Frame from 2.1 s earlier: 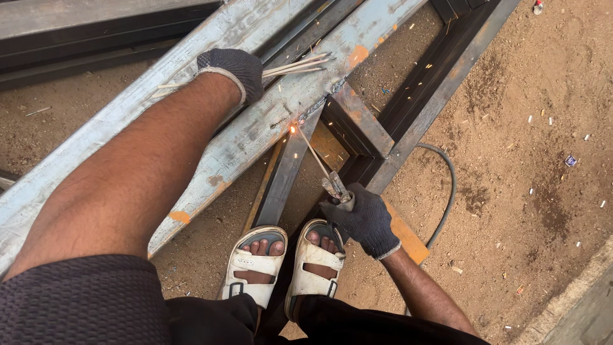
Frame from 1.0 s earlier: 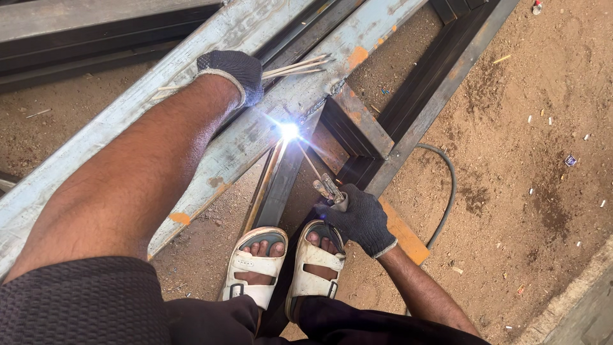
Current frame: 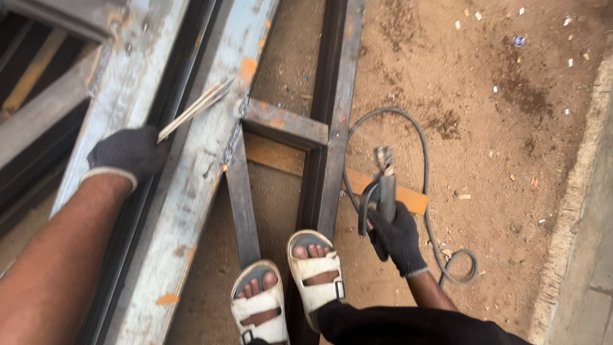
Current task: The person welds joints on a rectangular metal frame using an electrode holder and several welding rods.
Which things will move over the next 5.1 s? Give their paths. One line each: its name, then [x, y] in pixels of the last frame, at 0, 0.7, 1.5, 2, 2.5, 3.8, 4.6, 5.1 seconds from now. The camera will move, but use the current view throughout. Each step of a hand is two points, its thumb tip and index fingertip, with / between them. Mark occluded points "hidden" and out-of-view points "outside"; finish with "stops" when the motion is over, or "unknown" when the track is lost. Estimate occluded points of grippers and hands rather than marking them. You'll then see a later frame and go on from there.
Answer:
electrode holder with cable and clamped electrode: [387, 192] [370, 197] [370, 198] [364, 197] stops
bundle of welding rods: [163, 135] [156, 134] [158, 128] [168, 121] [181, 122] [168, 139] [160, 121] [160, 120]
left hand: [168, 141]/[155, 143] [166, 142]/[149, 148] [172, 131]/[153, 144] [180, 125]/[163, 132] [183, 130]/[168, 141] [177, 143]/[159, 149] [169, 128]/[150, 131] [173, 123]/[153, 132]
right hand: [370, 209]/[379, 208] [359, 217]/[374, 207] [365, 218]/[380, 202] [358, 218]/[373, 201] [360, 216]/[374, 201] [361, 211]/[372, 200] [360, 219]/[374, 206] [360, 218]/[374, 207]

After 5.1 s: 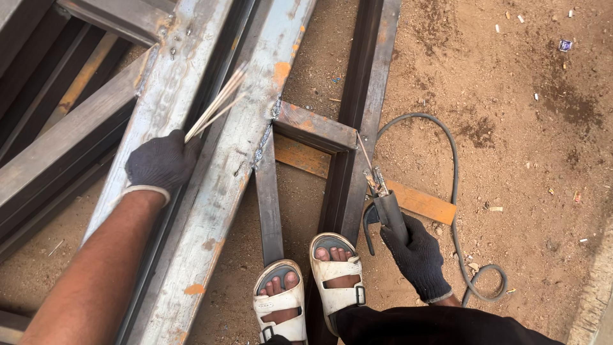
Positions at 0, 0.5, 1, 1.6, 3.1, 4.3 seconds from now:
electrode holder with cable and clamped electrode: [388, 210] [387, 207] [385, 203] [353, 192] [330, 173] [328, 177]
bundle of welding rods: [189, 137] [184, 143] [211, 150] [166, 123] [164, 126] [168, 129]
left hand: [200, 140]/[182, 148] [193, 146]/[175, 149] [212, 149]/[197, 156] [177, 131]/[162, 136] stops
right hand: [383, 232]/[398, 220] [382, 230]/[395, 214] [379, 226]/[392, 212] [352, 216]/[359, 205] [330, 194]/[337, 187] [329, 198]/[337, 191]

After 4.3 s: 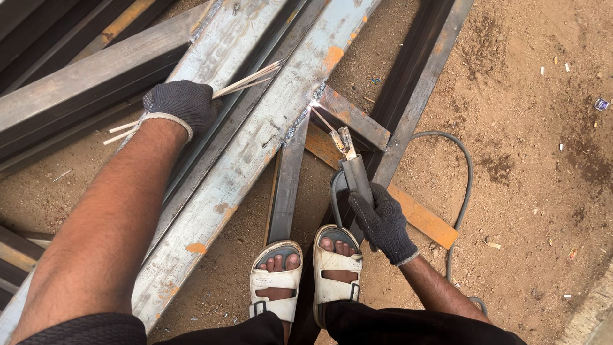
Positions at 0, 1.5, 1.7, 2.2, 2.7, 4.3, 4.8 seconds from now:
electrode holder with cable and clamped electrode: [355, 176] [448, 199] [466, 184] [550, 185] [516, 134] hidden hidden
bundle of welding rods: [211, 97] [271, 108] [293, 112] [422, 67] [477, 118] [390, 344] outside
left hand: [219, 104]/[206, 105] [280, 113]/[262, 119] [299, 117]/[281, 132] [430, 83]/[406, 99] [495, 125]/[465, 142] [435, 241]/[428, 239] unknown
right hand: [354, 197]/[360, 192] [429, 220]/[428, 220] [442, 204]/[438, 203] [485, 201]/[479, 197] [451, 152]/[439, 145] [393, 331]/[377, 319] outside

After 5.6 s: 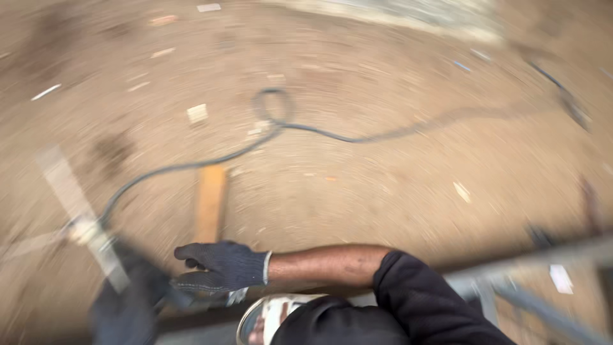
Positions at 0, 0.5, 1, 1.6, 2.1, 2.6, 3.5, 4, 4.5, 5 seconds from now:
electrode holder with cable and clamped electrode: [103, 257] outside [96, 284] [75, 299] [189, 236] [217, 256] stops
single welding rod: [84, 218] [16, 330] outside outside outside outside outside outside [81, 305] outside
left hand: [145, 272]/[151, 263] outside outside outside outside outside outside outside outside outside
right hand: [186, 283]/[187, 254] [129, 329]/[131, 327] [143, 282]/[144, 273] [143, 286]/[142, 279] [210, 234]/[213, 241] [185, 322]/[188, 318] [128, 340]/[124, 344] [180, 313]/[174, 312] [149, 321]/[150, 321] [175, 335]/[178, 325]

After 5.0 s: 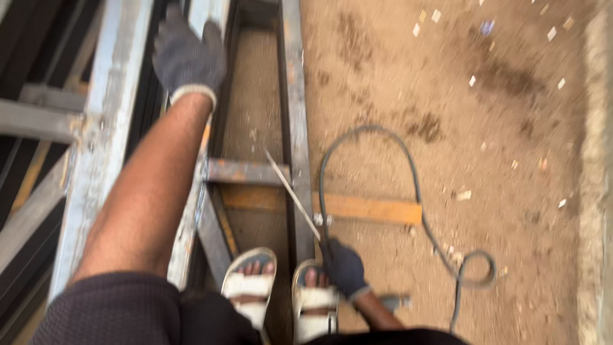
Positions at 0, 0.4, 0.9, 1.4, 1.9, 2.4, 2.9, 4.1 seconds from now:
single welding rod: [296, 201] [296, 199] [296, 196] [298, 199] [300, 202] [302, 204] [365, 153] [268, 202]
left hand: [204, 16]/[159, 3] [191, 4]/[151, 4] [206, 25]/[158, 5] [205, 26]/[157, 6] [215, 34]/[170, 14] [226, 37]/[185, 14] [296, 100]/[287, 101] [280, 203]/[276, 200]
right hand: [318, 242]/[321, 242] [342, 237]/[338, 233] [323, 256]/[321, 253] [323, 246]/[325, 247] [338, 249]/[338, 251] [331, 263]/[332, 263] [345, 225]/[333, 225] [390, 245]/[379, 241]

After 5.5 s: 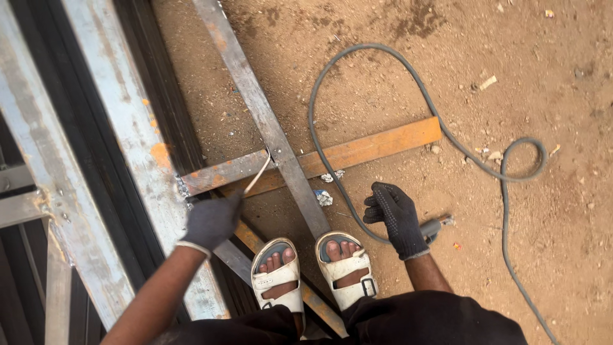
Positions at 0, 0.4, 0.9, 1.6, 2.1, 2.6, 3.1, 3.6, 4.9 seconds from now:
electrode holder with cable and clamped electrode: [429, 229] [429, 229] [429, 229] [433, 196] [497, 131] [384, 154] [423, 109] [391, 134] [355, 187]
single welding rod: [248, 189] [221, 192] [184, 167] [134, 92] [162, 90] [156, 102] [157, 98] [167, 104] [201, 105]
left hand: [240, 207]/[237, 191] [217, 214]/[212, 207] [186, 139]/[199, 131] [149, 97]/[153, 102] [167, 91]/[175, 90] [156, 97]/[165, 96] [156, 93]/[167, 94] [171, 103]/[180, 101] [198, 96]/[201, 101]
right hand: [378, 189]/[371, 186] [400, 219]/[398, 218] [422, 224]/[427, 236] [434, 190]/[452, 192] [461, 161]/[474, 161] [383, 169]/[382, 168] [408, 130]/[414, 136] [364, 168]/[374, 157] [350, 220]/[365, 191]

